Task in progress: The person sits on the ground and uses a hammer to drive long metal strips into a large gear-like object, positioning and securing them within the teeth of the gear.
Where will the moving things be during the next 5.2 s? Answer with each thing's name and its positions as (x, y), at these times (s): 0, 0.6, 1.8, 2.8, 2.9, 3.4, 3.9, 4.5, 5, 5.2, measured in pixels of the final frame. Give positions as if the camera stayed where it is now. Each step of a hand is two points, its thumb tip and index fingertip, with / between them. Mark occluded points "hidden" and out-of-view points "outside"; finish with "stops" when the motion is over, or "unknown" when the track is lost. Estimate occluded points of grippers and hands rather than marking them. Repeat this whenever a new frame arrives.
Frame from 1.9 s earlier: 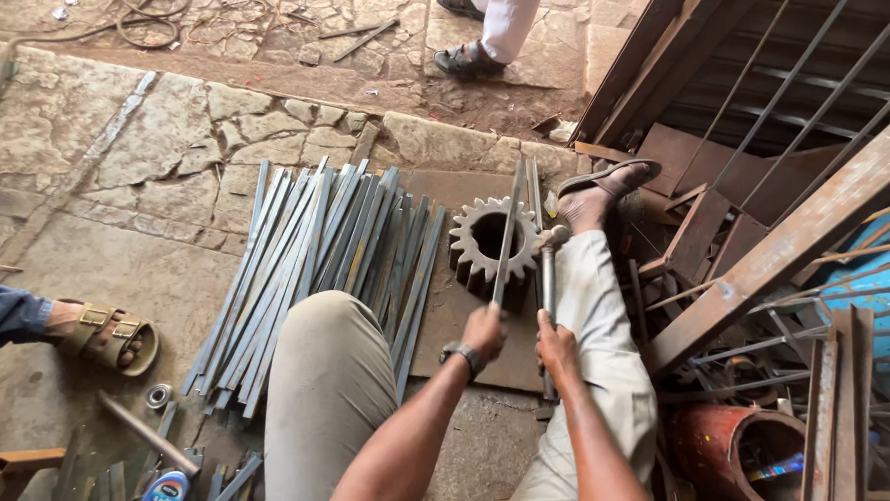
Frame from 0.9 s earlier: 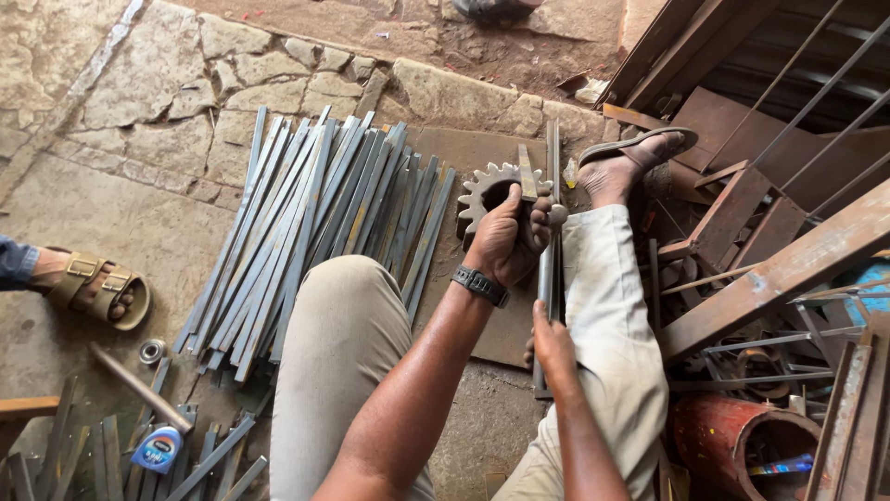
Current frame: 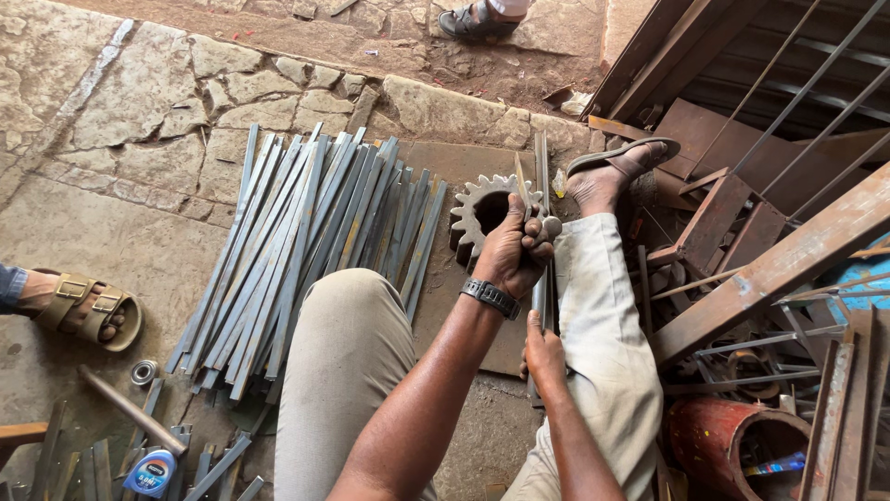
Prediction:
metal-handled hammer: (540, 289) (546, 279) (540, 274) (542, 273) (545, 271) (538, 272) (526, 262) (545, 273) stops
flat gray metal strip: (523, 188) (509, 176) (505, 168) (497, 217) (497, 222) (507, 188) (517, 160) (502, 190) (507, 146) (505, 146)
left hand: (509, 194)/(530, 213) (488, 256)/(493, 277) (500, 175)/(510, 190) (469, 315)/(472, 323) (468, 324)/(468, 320) (481, 279)/(486, 279) (491, 249)/(481, 266) (491, 254)/(493, 272) (504, 164)/(511, 177) (503, 158)/(509, 174)
right hand: (535, 313)/(525, 343) (541, 310)/(533, 337) (532, 304)/(531, 336) (534, 302)/(532, 335) (537, 301)/(533, 331) (534, 298)/(528, 327) (527, 299)/(528, 323) (540, 299)/(535, 334) (538, 298)/(530, 325) (538, 299)/(532, 325)

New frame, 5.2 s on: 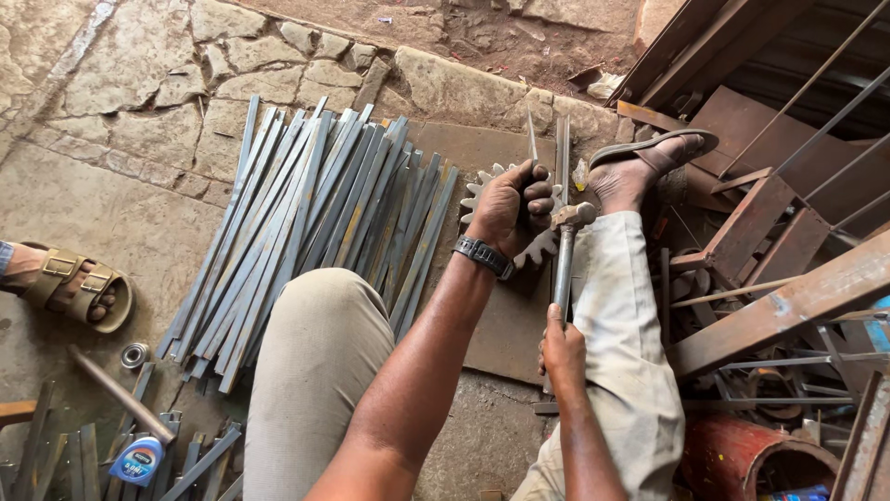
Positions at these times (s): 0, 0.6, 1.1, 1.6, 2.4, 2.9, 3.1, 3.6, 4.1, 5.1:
metal-handled hammer: (563, 276) (565, 281) (540, 274) (556, 280) (556, 276) (555, 275) (556, 274) (556, 276) (553, 280) (577, 281)
flat gray metal strip: (533, 143) (529, 165) (533, 153) (516, 184) (536, 148) (532, 145) (530, 143) (531, 143) (517, 185) (527, 236)
left hand: (530, 157)/(536, 175) (501, 263)/(494, 275) (508, 245)/(484, 263) (494, 269)/(497, 282) (529, 154)/(541, 178) (523, 152)/(546, 173) (520, 159)/(544, 179) (525, 161)/(543, 181) (492, 253)/(503, 260) (515, 294)/(522, 304)
right hand: (555, 309)/(546, 336) (553, 312)/(542, 341) (534, 309)/(535, 333) (545, 305)/(544, 334) (543, 304)/(537, 337) (543, 307)/(537, 336) (543, 306)/(536, 337) (542, 308)/(535, 337) (543, 308)/(538, 341) (564, 306)/(549, 335)

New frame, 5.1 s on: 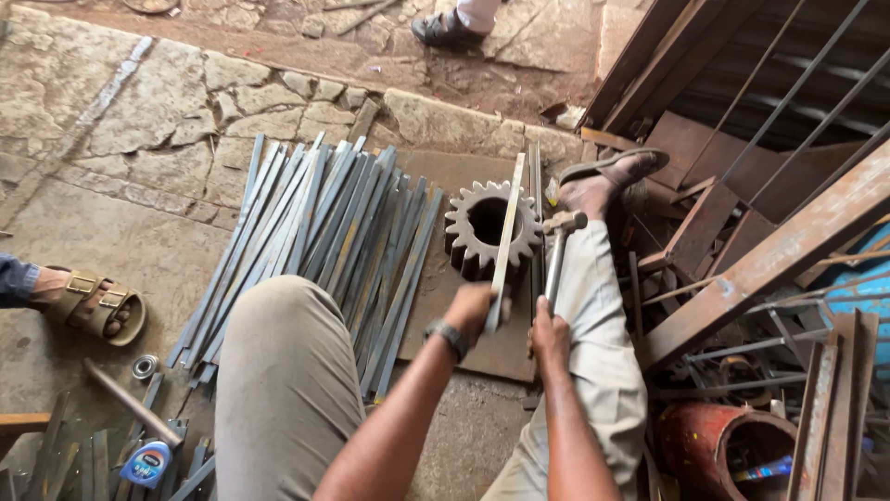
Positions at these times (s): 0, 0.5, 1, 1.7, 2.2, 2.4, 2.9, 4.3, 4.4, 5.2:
metal-handled hammer: (553, 274) (550, 274) (544, 282) (572, 261) (552, 268) (546, 271) (545, 275) (544, 275) (543, 276) (514, 264)
flat gray metal strip: (506, 237) (523, 201) (525, 199) (516, 180) (518, 184) (513, 206) (516, 194) (510, 188) (509, 192) (508, 196)
left hand: (499, 289)/(506, 298) (511, 214)/(533, 225) (515, 210)/(539, 217) (484, 263)/(480, 270) (488, 272)/(484, 283) (511, 256)/(519, 268) (500, 200)/(527, 228) (504, 198)/(518, 215) (504, 204)/(516, 218) (484, 266)/(487, 292)
right hand: (544, 297)/(533, 325) (538, 297)/(533, 323) (531, 297)/(531, 324) (552, 292)/(549, 308) (543, 298)/(537, 332) (539, 299)/(533, 329) (535, 299)/(532, 328) (532, 297)/(527, 323) (531, 297)/(527, 323) (514, 296)/(518, 322)

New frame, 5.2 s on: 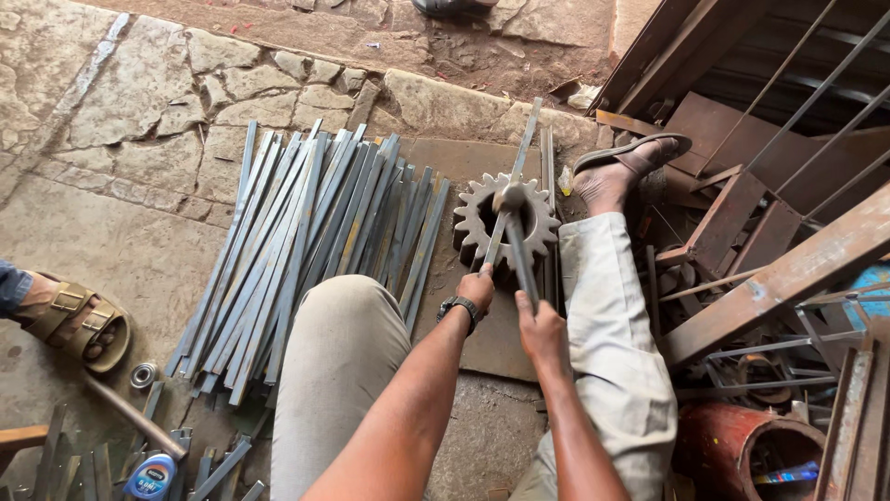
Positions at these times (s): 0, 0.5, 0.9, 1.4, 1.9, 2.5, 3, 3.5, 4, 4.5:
metal-handled hammer: (521, 262) (527, 284) (526, 265) (543, 285) (564, 278) (561, 298) (559, 297) (603, 273) (561, 272) (566, 270)
flat gray metal strip: (513, 185) (501, 214) (498, 230) (493, 250) (581, 371) (514, 393) (527, 289) (512, 283) (519, 286) (518, 276)
left hand: (488, 262)/(491, 288) (479, 290)/(482, 315) (472, 310)/(477, 334) (473, 338)/(468, 321) (637, 421)/(634, 394) (553, 337)/(537, 345) (494, 355)/(489, 368) (488, 346)/(487, 365) (490, 352)/(485, 364) (490, 342)/(485, 361)
right hand: (522, 297)/(527, 322) (526, 315)/(523, 343) (526, 304)/(525, 328) (537, 315)/(527, 342) (554, 307)/(544, 336) (552, 325)/(542, 355) (553, 316)/(543, 340) (598, 309)/(574, 330) (562, 304)/(553, 331) (566, 300)/(552, 318)

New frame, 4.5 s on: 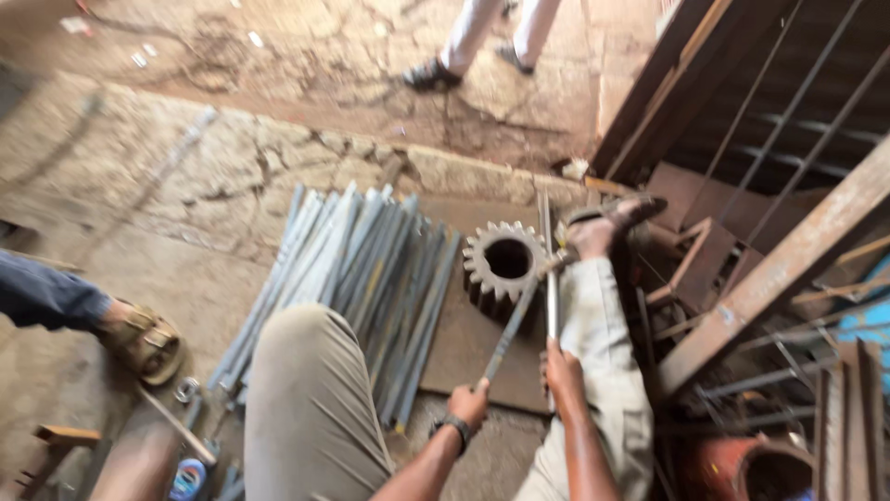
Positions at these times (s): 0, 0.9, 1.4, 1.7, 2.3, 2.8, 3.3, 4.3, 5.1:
metal-handled hammer: (552, 313) (560, 335) (555, 330) (554, 332) (560, 328) (567, 372) (558, 370) (578, 415) (542, 403)
flat gray metal strip: (513, 323) (441, 318) (441, 326) (458, 317) (458, 317) (458, 317) hidden hidden hidden
flat gray metal strip: hidden hidden hidden hidden hidden hidden hidden (687, 487) (569, 356)
left hand: (486, 381)/(482, 401) (427, 379)/(394, 359) (395, 346)/(376, 347) (418, 365)/(405, 356) (456, 393)/(434, 356) (440, 381)/(429, 349) (481, 320)/(448, 288) (541, 323)/(520, 304) (582, 342)/(589, 359)
right hand: (552, 339)/(542, 358) (550, 358)/(549, 377) (548, 358)/(549, 379) (546, 360)/(545, 380) (540, 355)/(542, 371) (536, 382)/(540, 397) (516, 372)/(549, 364) outside (555, 470)/(548, 453)

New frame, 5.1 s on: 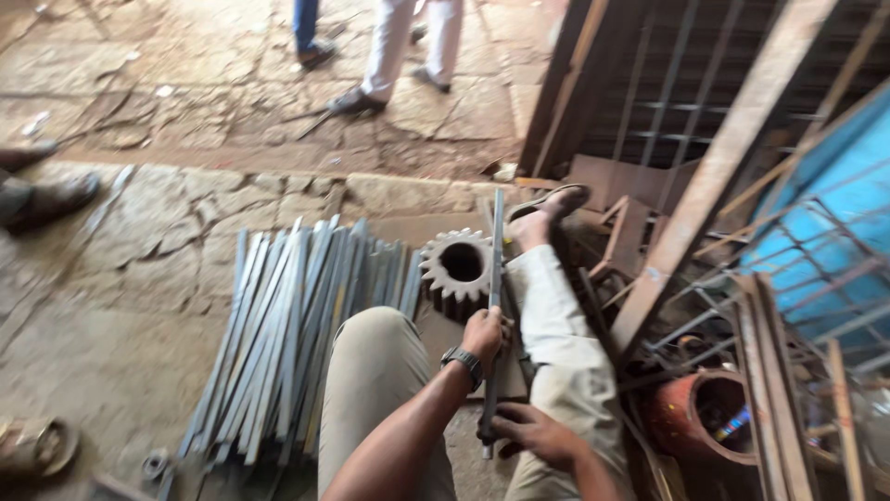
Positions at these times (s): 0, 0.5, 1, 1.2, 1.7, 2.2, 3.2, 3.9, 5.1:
metal-handled hammer: (483, 368) (472, 371) (500, 348) (566, 352) (765, 324) (618, 348) (597, 320) (580, 318) (514, 200)
flat gray metal strip: (494, 317) (425, 232) (443, 299) (462, 291) (484, 300) (470, 308) (488, 290) (464, 285) (454, 336)
left hand: (503, 303)/(511, 317) (430, 268)/(433, 267) (476, 311)/(456, 306) (496, 303)/(476, 289) (518, 286)/(500, 287) (512, 285)/(499, 282) (522, 292)/(505, 290) (499, 288)/(484, 285) (452, 343)/(456, 373)
right hand: (498, 415)/(492, 405) (456, 392)/(485, 366) (496, 352)/(497, 365) (563, 397)/(559, 378) (728, 366)/(711, 361) (640, 396)/(641, 407) (594, 343)/(616, 361) (596, 344)/(588, 365) (508, 226)/(519, 194)

